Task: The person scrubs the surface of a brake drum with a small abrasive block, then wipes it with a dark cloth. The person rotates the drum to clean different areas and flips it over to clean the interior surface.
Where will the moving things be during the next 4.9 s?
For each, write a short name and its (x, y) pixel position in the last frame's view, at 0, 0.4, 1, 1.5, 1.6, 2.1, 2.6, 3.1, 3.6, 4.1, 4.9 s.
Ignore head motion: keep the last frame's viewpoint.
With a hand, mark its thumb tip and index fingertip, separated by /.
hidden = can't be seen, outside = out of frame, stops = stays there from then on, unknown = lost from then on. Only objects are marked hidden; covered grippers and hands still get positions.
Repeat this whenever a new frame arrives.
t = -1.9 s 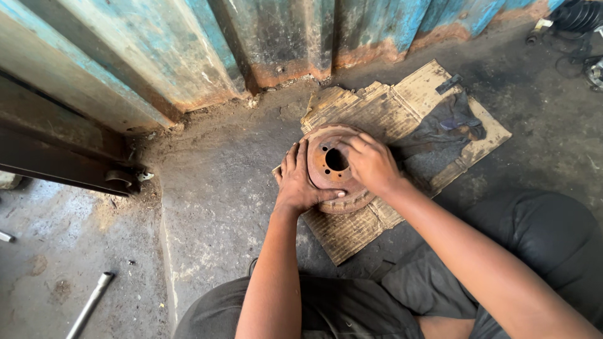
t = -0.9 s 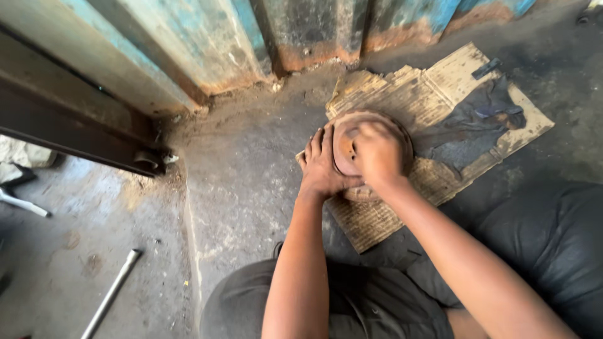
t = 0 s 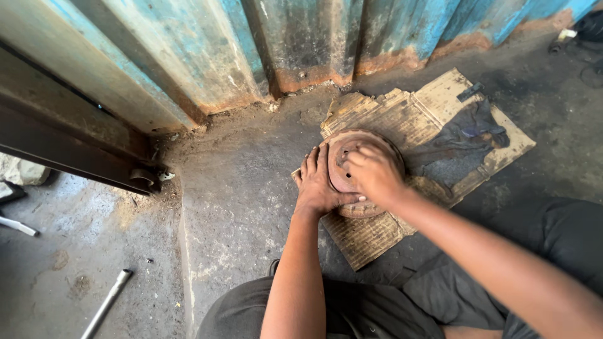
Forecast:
right hand: (359, 164)/(347, 162) (359, 156)/(356, 159) (359, 158)/(350, 155) (361, 155)/(351, 153) (363, 165)/(349, 159) (373, 154)/(356, 149) (369, 155)/(359, 150) (356, 160)/(358, 159) (361, 160)/(360, 159) (359, 154)/(356, 153) (359, 154)/(349, 153)

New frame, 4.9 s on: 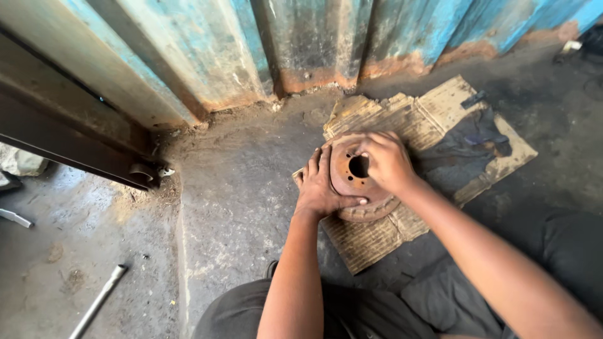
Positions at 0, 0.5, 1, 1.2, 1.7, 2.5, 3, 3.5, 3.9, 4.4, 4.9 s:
small dark abrasive block: hidden (381, 160) (381, 167) (378, 164) (383, 173) hidden hidden hidden hidden hidden hidden
right hand: (366, 157)/(356, 156) (399, 164)/(387, 159) (387, 181)/(380, 169) (394, 176)/(379, 165) (392, 185)/(385, 172) (363, 173)/(376, 141) (358, 176)/(366, 145) (367, 180)/(377, 150) (366, 144)/(370, 134) (378, 145)/(374, 137) (384, 164)/(373, 152)

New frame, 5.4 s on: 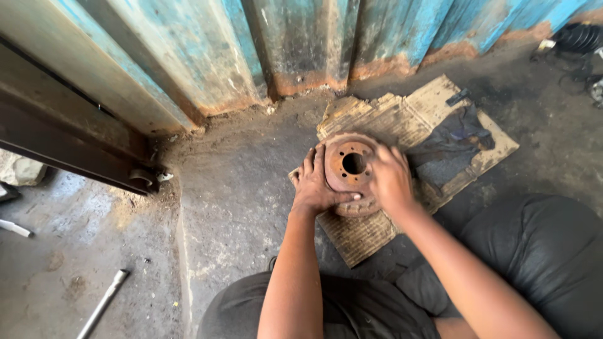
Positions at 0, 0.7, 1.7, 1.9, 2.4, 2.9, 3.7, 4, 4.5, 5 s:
small dark abrasive block: hidden (359, 184) (409, 190) (409, 190) (409, 190) (409, 190) (409, 190) hidden hidden hidden
dark cloth: (449, 145) (449, 145) (453, 139) (453, 136) (447, 131) (456, 144) (452, 145) (432, 150) (429, 155) (429, 156)
right hand: (375, 176)/(371, 168) (371, 200)/(366, 191) (436, 159)/(443, 154) (432, 174)/(434, 165) (505, 93)/(503, 96) (447, 180)/(448, 178) (391, 154)/(390, 150) (387, 182)/(387, 174) (386, 176)/(381, 168) (386, 183)/(385, 179)

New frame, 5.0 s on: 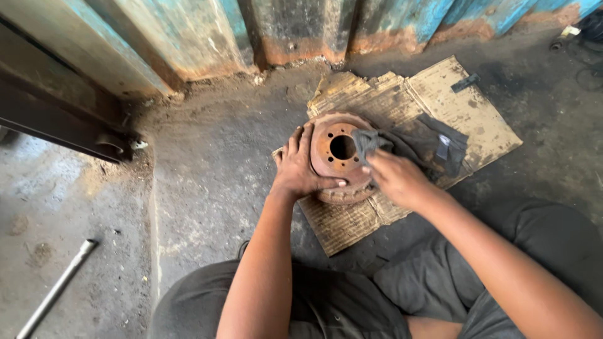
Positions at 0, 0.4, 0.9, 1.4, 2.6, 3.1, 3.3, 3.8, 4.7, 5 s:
dark cloth: (416, 149) (415, 143) (414, 141) (415, 148) (410, 143) (403, 154) (400, 150) (392, 154) (385, 153) (383, 150)
right hand: (369, 172)/(369, 166) (361, 158)/(370, 159) (364, 153)/(375, 161) (367, 165)/(374, 166) (360, 169)/(367, 169) (358, 199)/(365, 199) (359, 185)/(366, 186) (358, 200)/(367, 198) (338, 183)/(345, 182) (348, 180)/(356, 187)

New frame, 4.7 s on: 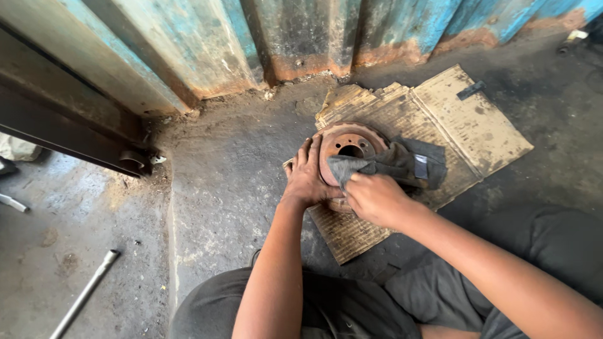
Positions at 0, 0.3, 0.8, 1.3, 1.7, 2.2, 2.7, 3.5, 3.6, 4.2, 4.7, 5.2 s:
dark cloth: (393, 165) (390, 162) (387, 165) (388, 170) (386, 165) (388, 163) (382, 170) (443, 158) (440, 158) (436, 157) (435, 155) (424, 156)
right hand: (349, 195)/(355, 194) (358, 192)/(366, 199) (362, 197)/(370, 207) (351, 211)/(360, 211) (336, 184)/(347, 187) (338, 175)/(350, 184) (389, 174)/(389, 178) (406, 149)/(401, 149) (390, 169)/(380, 164) (369, 162)/(382, 157) (367, 155)/(384, 156) (328, 149)/(356, 129)

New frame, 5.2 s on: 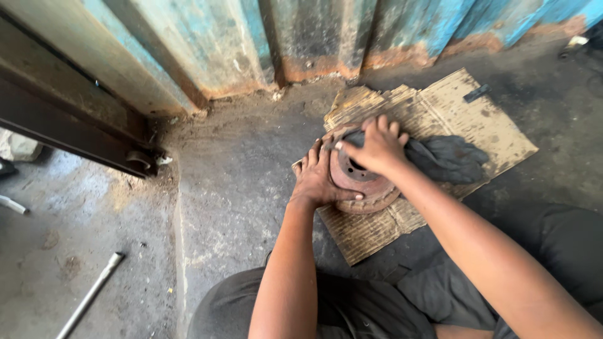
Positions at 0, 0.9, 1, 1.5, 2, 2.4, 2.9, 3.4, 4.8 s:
right hand: (339, 148)/(367, 129) (365, 157)/(365, 148) (355, 161)/(357, 153) (367, 173)/(351, 166) (359, 170)/(346, 162) (349, 173)/(350, 166) (355, 171)/(352, 167) (369, 172)/(356, 166) (348, 170)/(350, 161)

